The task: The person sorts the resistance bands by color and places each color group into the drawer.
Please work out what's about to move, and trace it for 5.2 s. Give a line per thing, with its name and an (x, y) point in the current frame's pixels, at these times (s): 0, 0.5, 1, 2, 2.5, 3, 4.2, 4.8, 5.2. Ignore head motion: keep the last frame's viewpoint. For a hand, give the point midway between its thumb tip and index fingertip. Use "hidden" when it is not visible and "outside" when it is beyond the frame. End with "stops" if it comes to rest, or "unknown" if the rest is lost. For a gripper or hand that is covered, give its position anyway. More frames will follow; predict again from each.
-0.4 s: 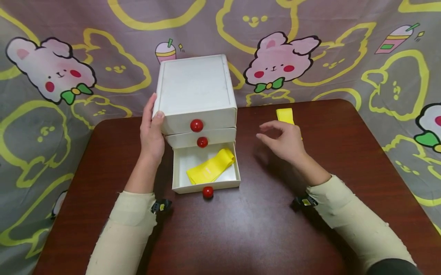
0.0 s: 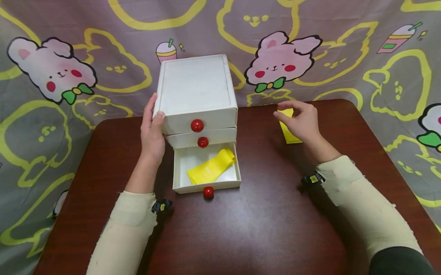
yellow resistance band: (288, 128) (288, 128) (289, 126) (288, 125) (289, 125) (288, 127) (263, 136) (232, 155) (204, 164)
right hand: (277, 109) (283, 103) (287, 109) (291, 114) (294, 115) (297, 117) (283, 126) (251, 146) (216, 156)

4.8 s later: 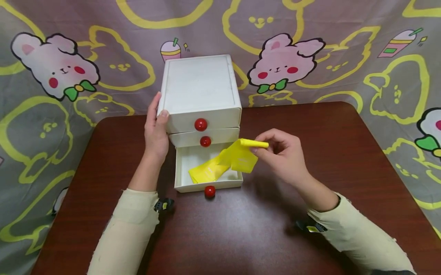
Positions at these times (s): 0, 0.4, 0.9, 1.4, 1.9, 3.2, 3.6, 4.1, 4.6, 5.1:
yellow resistance band: (240, 154) (210, 162) (197, 169) (205, 165) (213, 163) (214, 159) stops
white drawer with red knob: (208, 176) (208, 176) (208, 176) (208, 176) (208, 176) (208, 176) (209, 176) (208, 173) (207, 165) (207, 158)
right hand: (255, 146) (220, 156) (199, 165) (213, 157) (226, 154) (216, 194) (210, 194) (208, 188) (208, 177) (207, 166)

